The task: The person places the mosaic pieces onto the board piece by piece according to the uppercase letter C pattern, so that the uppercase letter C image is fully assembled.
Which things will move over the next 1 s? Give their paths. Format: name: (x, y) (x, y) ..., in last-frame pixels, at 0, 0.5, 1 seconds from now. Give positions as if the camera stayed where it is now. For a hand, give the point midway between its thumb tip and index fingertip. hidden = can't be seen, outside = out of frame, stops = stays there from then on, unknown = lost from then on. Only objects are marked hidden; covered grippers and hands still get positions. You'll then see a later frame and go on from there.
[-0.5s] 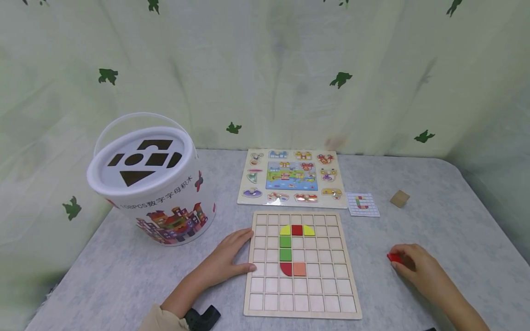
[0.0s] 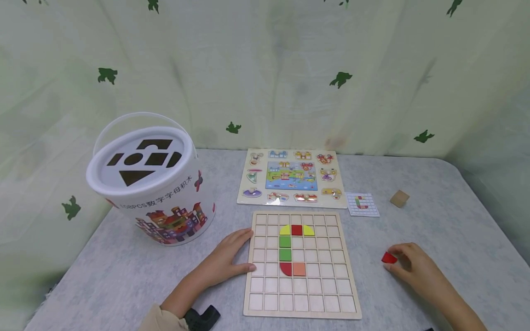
red quarter-circle mosaic piece: (389, 258) (374, 257) hidden
right hand: (377, 258) (362, 258) unknown

